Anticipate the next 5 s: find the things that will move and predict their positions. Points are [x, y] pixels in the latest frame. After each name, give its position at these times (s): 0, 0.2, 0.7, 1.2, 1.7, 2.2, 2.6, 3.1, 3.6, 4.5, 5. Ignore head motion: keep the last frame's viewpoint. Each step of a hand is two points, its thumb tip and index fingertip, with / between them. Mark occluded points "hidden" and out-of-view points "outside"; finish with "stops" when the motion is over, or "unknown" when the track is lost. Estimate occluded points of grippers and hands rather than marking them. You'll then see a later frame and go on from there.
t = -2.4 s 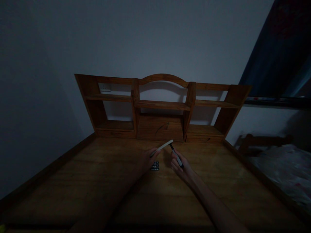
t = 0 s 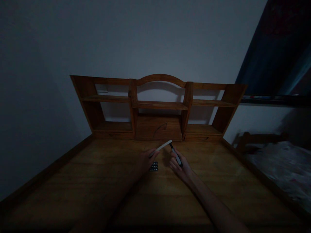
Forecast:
right hand: [175, 149]/[175, 158] [175, 149]/[175, 158] [172, 152]/[174, 160] [172, 150]/[173, 158] [173, 150]/[174, 158] [171, 151]/[173, 159] [172, 151]/[173, 159] [172, 151]/[173, 159] [173, 150]/[174, 159] [169, 153]/[170, 161] [168, 153]/[170, 160]

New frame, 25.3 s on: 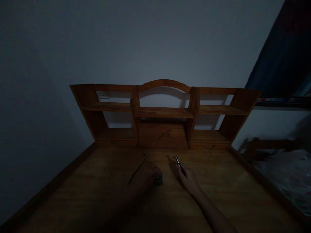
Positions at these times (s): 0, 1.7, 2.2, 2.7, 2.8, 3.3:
razor blade cartridge: [159, 176] [158, 176] [159, 176] [160, 176] [160, 176] [164, 158]

